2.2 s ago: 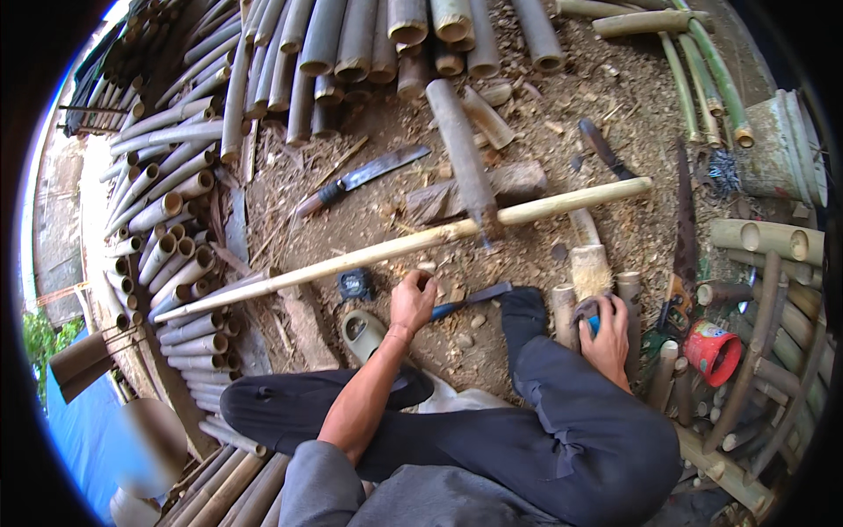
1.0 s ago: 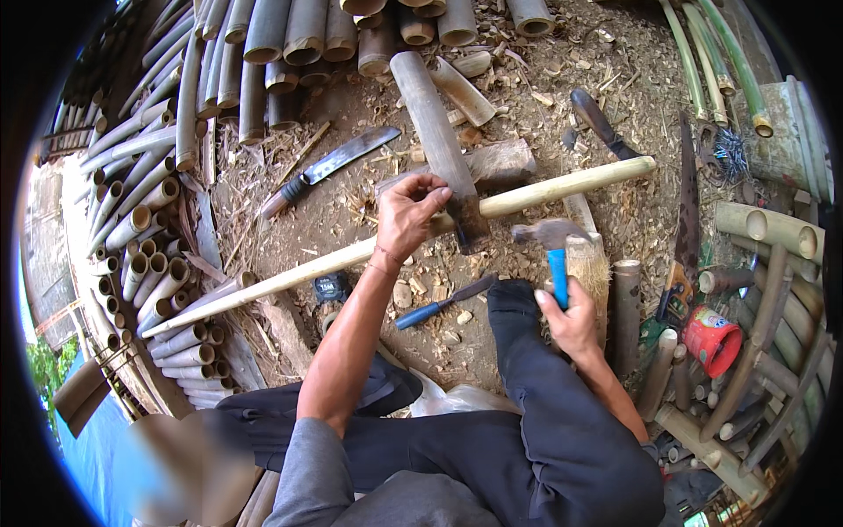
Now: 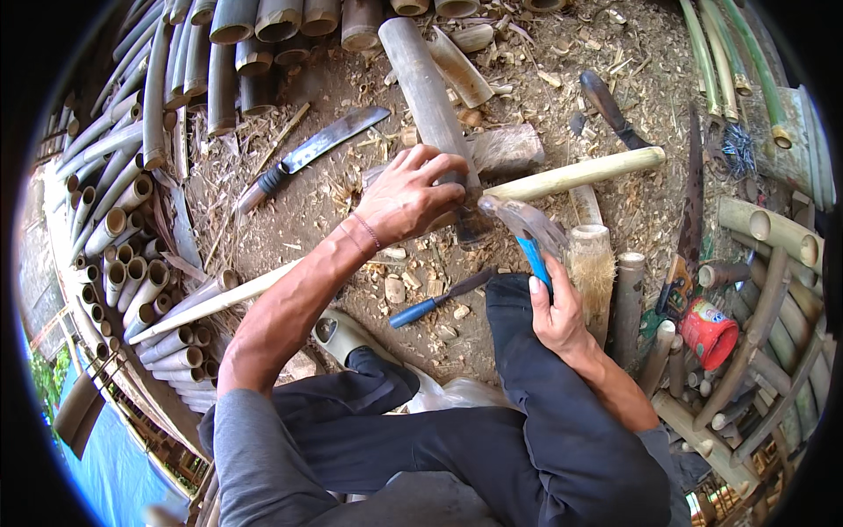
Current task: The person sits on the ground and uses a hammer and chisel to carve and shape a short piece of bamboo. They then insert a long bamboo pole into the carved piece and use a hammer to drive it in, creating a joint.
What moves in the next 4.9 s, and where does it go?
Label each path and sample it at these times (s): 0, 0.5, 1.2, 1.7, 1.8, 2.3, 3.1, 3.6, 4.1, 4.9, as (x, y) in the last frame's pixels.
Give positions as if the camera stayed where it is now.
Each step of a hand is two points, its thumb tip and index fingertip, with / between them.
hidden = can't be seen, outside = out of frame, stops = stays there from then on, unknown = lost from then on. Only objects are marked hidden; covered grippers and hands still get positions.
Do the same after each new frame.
blue-handled claw hammer: (532, 254) (531, 274) (563, 285) (562, 226) (561, 217) (578, 175) (594, 243) (605, 268) (602, 241) (522, 222)
long pale bamboo pole: (408, 223) (408, 223) (408, 223) (388, 222) (387, 219) (401, 217) (398, 228) (386, 237) stops
thick grey bamboo tube with carved hole: (429, 105) (434, 103) (434, 111) (435, 117) stops
small metal nail: hidden hidden hidden hidden hidden hidden hidden (450, 185) (470, 190) (472, 195)
left hand: (449, 214)/(457, 200) (460, 223)/(466, 212) (462, 214)/(463, 205) (398, 190)/(387, 187) (403, 189)/(391, 184) (371, 178)/(360, 180) (397, 197)/(389, 194) (453, 191)/(449, 179) (467, 198)/(465, 190) (471, 201)/(466, 192)
right hand: (534, 283)/(541, 256) (529, 286)/(534, 262) (551, 309)/(552, 293) (536, 244)/(540, 235) (542, 233)/(545, 223) (549, 194)/(561, 171) (575, 264)/(581, 242) (595, 300)/(599, 268) (602, 286)/(602, 247) (551, 272)/(543, 218)

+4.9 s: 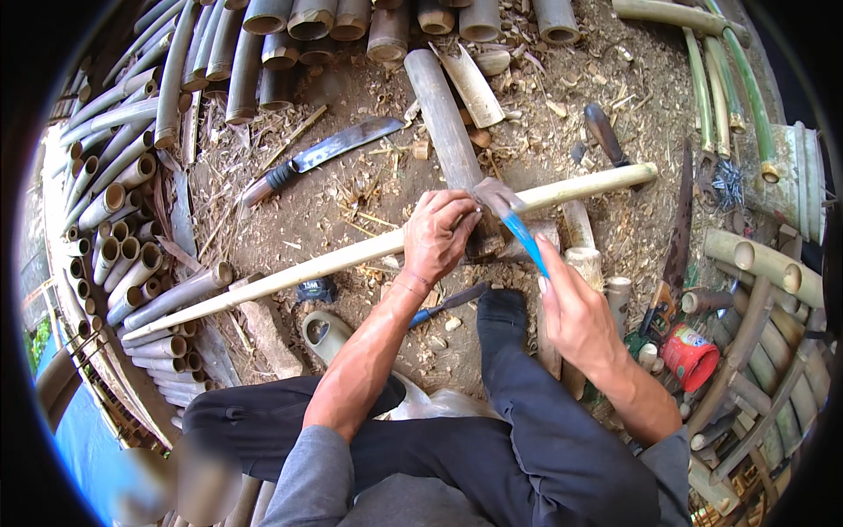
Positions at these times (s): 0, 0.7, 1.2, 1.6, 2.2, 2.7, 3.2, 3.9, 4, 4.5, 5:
blue-handled claw hammer: (523, 238) (581, 246) (529, 247) (534, 241) (535, 236) (617, 302) (626, 289) (640, 269) stops
long pale bamboo pole: (393, 242) (384, 243) (385, 241) (383, 240) (381, 246) (405, 280) (381, 280) (419, 189) (426, 190) (381, 216) (357, 227)
thick grey bamboo tube with carved hole: (447, 134) (452, 139) (455, 134) (457, 133) (452, 142) (457, 163) (394, 129) (474, 111) (471, 109) (360, 194) (387, 279)
left hand: (475, 215)/(472, 206) (489, 259)/(445, 211) (490, 261)/(448, 211) (492, 253)/(448, 207) (487, 263)/(446, 215) (480, 320)/(446, 255) (454, 309)/(425, 251) (511, 191)/(469, 103) (517, 193)/(488, 124) (402, 201)/(410, 181) (415, 240)/(404, 189)
right hand: (548, 286)/(545, 236) (567, 300)/(574, 252) (552, 289)/(559, 247) (548, 280)/(550, 248) (550, 274)/(552, 246) (608, 334)/(627, 315) (589, 245)/(581, 215) (508, 190)/(508, 179) (507, 211)/(510, 190) (608, 212)/(619, 196) (596, 258)/(610, 241)

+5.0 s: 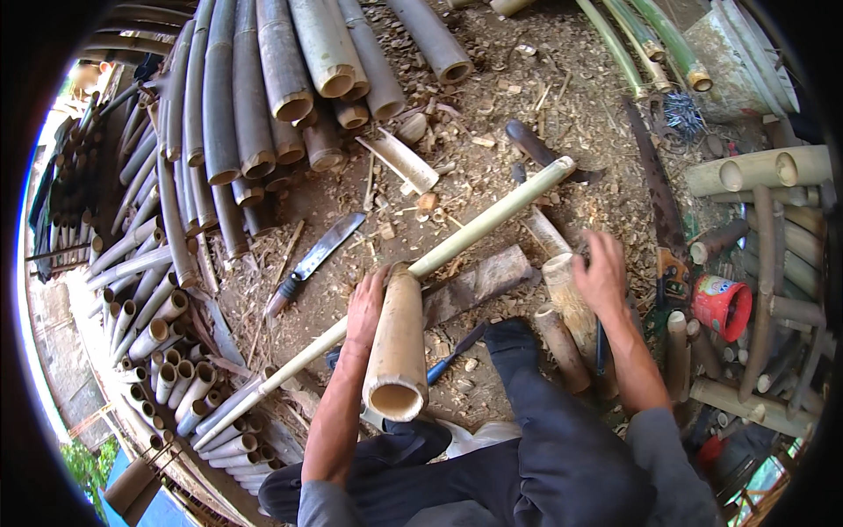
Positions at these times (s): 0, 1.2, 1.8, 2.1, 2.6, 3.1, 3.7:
long pale bamboo pole: (365, 310) (431, 262) (423, 258) stops
thick grey bamboo tube with carved hole: (398, 345) (367, 292) stops
frayed pale bamboo piece: (572, 300) (585, 339) (619, 323) (597, 323) stops
short brown bamboo piece: (562, 349) (560, 363) (564, 343) (565, 353) (566, 371) (568, 391) (568, 391)
thin bamboo sliver: hidden hidden hidden hidden hidden (555, 342) (522, 331)
left hand: (411, 306)/(386, 268) (403, 298)/(362, 262) (475, 340)/(461, 322) (539, 360)/(541, 324) (498, 346)/(496, 338) (494, 320)/(496, 315) (474, 343)/(481, 324)
right hand: (575, 259)/(583, 237) (562, 341)/(587, 308) (574, 326)/(576, 312) (550, 315)/(560, 299) (540, 319)/(547, 314) (562, 330)/(560, 314) (555, 340)/(547, 326)

